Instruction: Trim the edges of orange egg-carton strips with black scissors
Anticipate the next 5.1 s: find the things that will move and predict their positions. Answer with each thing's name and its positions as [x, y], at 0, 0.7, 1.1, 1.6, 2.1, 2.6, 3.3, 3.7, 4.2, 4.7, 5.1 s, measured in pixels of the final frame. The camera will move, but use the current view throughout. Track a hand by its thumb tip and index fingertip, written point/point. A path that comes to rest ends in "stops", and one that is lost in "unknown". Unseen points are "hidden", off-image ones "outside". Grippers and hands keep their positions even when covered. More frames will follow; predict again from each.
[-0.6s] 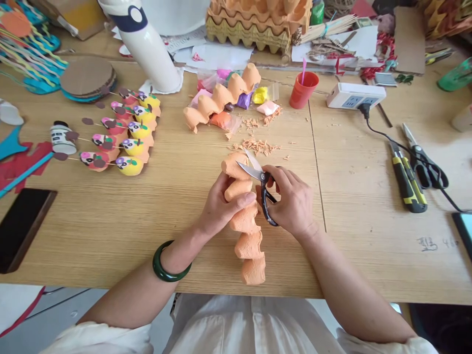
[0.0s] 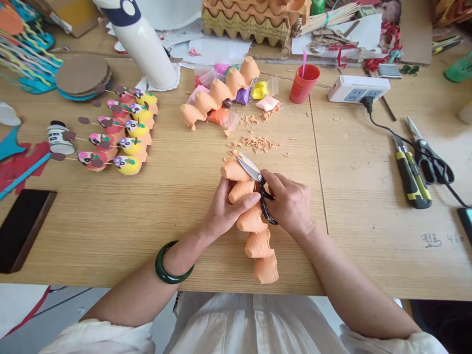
orange egg-carton strip: [251, 218] [242, 218] [212, 210] [213, 209] [222, 195] [237, 190] [250, 199] [252, 202] [239, 191] [221, 177] [224, 183]
black scissors with large loop handles: [261, 186] [275, 180] [270, 181] [272, 180] [276, 169] [292, 169] [274, 176] [275, 178] [296, 169] [274, 187] [274, 188]
left hand: [263, 193]/[249, 175] [252, 192]/[249, 171] [218, 173]/[235, 170] [237, 179]/[238, 172] [239, 159]/[231, 166] [243, 139]/[248, 155] [243, 148]/[257, 162] [246, 148]/[258, 166] unknown
right hand: [266, 188]/[257, 178] [255, 178]/[258, 174] [259, 180]/[252, 177] [272, 173]/[254, 180] [277, 158]/[262, 168] [281, 175]/[282, 151] [277, 177]/[270, 163] [280, 177]/[272, 163] [278, 170]/[275, 164] [262, 193]/[265, 179] [264, 189]/[264, 178]

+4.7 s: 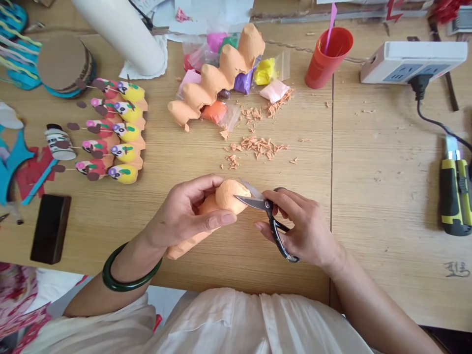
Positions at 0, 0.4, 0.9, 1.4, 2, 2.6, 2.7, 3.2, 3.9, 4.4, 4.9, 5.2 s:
orange egg-carton strip: [204, 218] [209, 222] [209, 224] [209, 223] [209, 226] [217, 228] [228, 215] [209, 184] [190, 166] [183, 164] stops
black scissors with large loop handles: [270, 213] [270, 216] [271, 219] [270, 217] [287, 203] [285, 199] [286, 197] [298, 192] [281, 205] [260, 228] stops
left hand: [238, 212]/[238, 196] [240, 224]/[238, 206] [238, 228]/[239, 207] [239, 223]/[232, 210] [245, 210]/[235, 207] [259, 227]/[251, 212] [257, 227]/[254, 201] [230, 225]/[229, 230] [226, 183]/[223, 174] [208, 176]/[215, 171] stops
right hand: [257, 220]/[261, 203] [258, 217]/[260, 202] [255, 224]/[260, 204] [254, 222]/[262, 210] [264, 209]/[265, 193] [262, 210]/[264, 189] [265, 208]/[265, 188] [284, 192]/[278, 178] [264, 207]/[259, 193] [240, 240]/[245, 231] [240, 245]/[244, 231] [238, 239]/[250, 239]

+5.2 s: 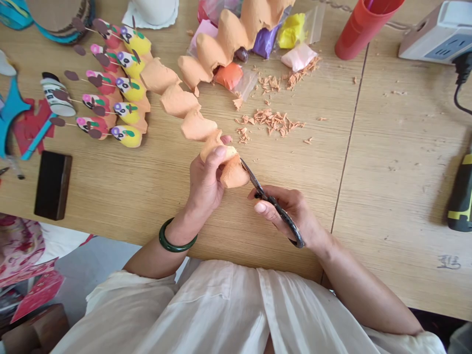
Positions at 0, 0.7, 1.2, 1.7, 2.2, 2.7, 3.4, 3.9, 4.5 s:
orange egg-carton strip: [197, 126] [191, 125] [197, 129] [205, 135] [212, 141] [220, 142] [223, 142] [227, 144] [196, 140]
left hand: [222, 142]/[229, 141] [218, 144]/[223, 138] [230, 157]/[234, 139] unknown
right hand: [249, 207]/[257, 212] [261, 199]/[258, 199] [251, 206]/[257, 201] [255, 207]/[257, 196] [246, 217]/[258, 190] [246, 218]/[256, 190] [245, 213]/[255, 188] [246, 215]/[258, 191] [244, 217]/[260, 195]

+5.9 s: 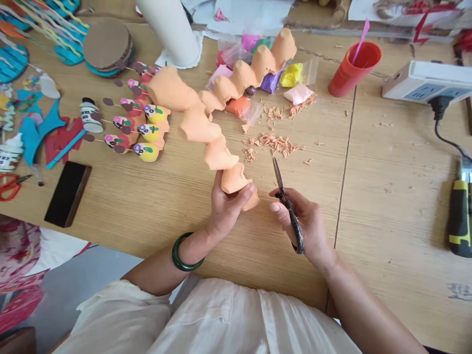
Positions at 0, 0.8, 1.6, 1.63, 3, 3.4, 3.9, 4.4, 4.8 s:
orange egg-carton strip: [218, 152] [240, 154] [248, 156] [248, 156] [241, 151] [236, 150] [216, 180] [201, 197] [204, 199]
black scissors with large loop handles: [285, 202] [278, 210] [282, 214] [283, 214] [298, 196] [299, 199] [298, 196] stops
left hand: [255, 185]/[240, 166] [262, 190]/[247, 174] [271, 194]/[255, 180] [271, 194]/[255, 180] [252, 176]/[250, 161] [246, 172]/[249, 169] [214, 209]/[215, 186] [170, 225]/[168, 200] [168, 233]/[168, 210]
right hand: [265, 206]/[270, 200] [266, 206]/[273, 220] [273, 200]/[270, 223] [273, 200]/[269, 223] [306, 177]/[284, 192] [306, 180]/[285, 189] [303, 170]/[280, 186] [304, 169]/[280, 186] [302, 167]/[277, 183]

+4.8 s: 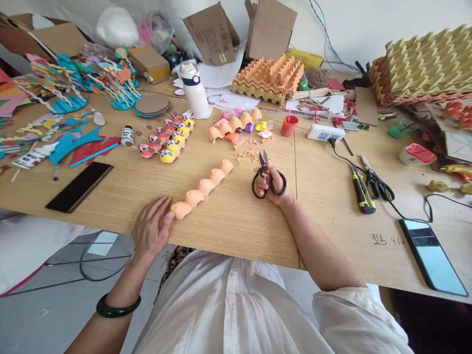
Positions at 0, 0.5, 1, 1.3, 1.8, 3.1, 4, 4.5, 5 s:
orange egg-carton strip: [204, 188] [204, 188] [194, 184] [194, 180] stops
black scissors with large loop handles: [266, 175] [267, 175] [268, 174] [280, 168] [286, 165] [301, 163] [298, 164] [277, 167] [278, 163]
left hand: [170, 212]/[171, 198] [172, 214]/[173, 198] [182, 203]/[175, 187] [200, 212]/[200, 189] [242, 200]/[251, 180] [278, 177]/[285, 169] [256, 161]/[263, 153] [272, 172]/[272, 161] [275, 179]/[273, 164]
right hand: [268, 156]/[256, 169] [268, 156]/[254, 168] [268, 158]/[255, 168] [285, 153]/[271, 162] [290, 151]/[279, 157] [308, 150]/[299, 155] [302, 151]/[295, 155] [276, 157]/[276, 176] [280, 159]/[272, 167]

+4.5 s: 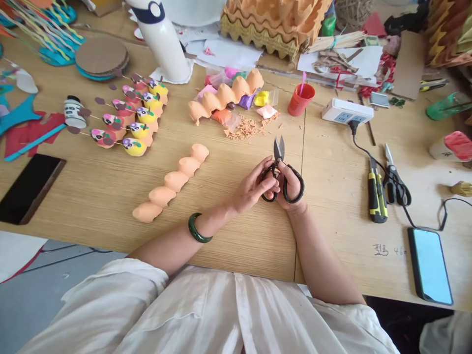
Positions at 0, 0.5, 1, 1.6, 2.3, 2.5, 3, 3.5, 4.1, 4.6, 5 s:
orange egg-carton strip: [174, 181] [174, 181] [174, 181] [174, 181] [177, 187] [153, 193] [129, 245] [129, 245] [129, 245] [129, 245] [151, 236]
left hand: [272, 178]/[274, 157] [275, 191]/[275, 162] [275, 196]/[274, 158] [259, 198]/[267, 179] [178, 187]/[173, 167] [159, 191]/[154, 174] [174, 222]/[156, 196] [246, 185]/[224, 157] [249, 172]/[253, 160] [184, 179]/[175, 157] [172, 184]/[164, 174]
right hand: [280, 158]/[278, 183] [284, 159]/[274, 168] [285, 161]/[273, 165] [279, 151]/[270, 163] [279, 147]/[268, 164] stops

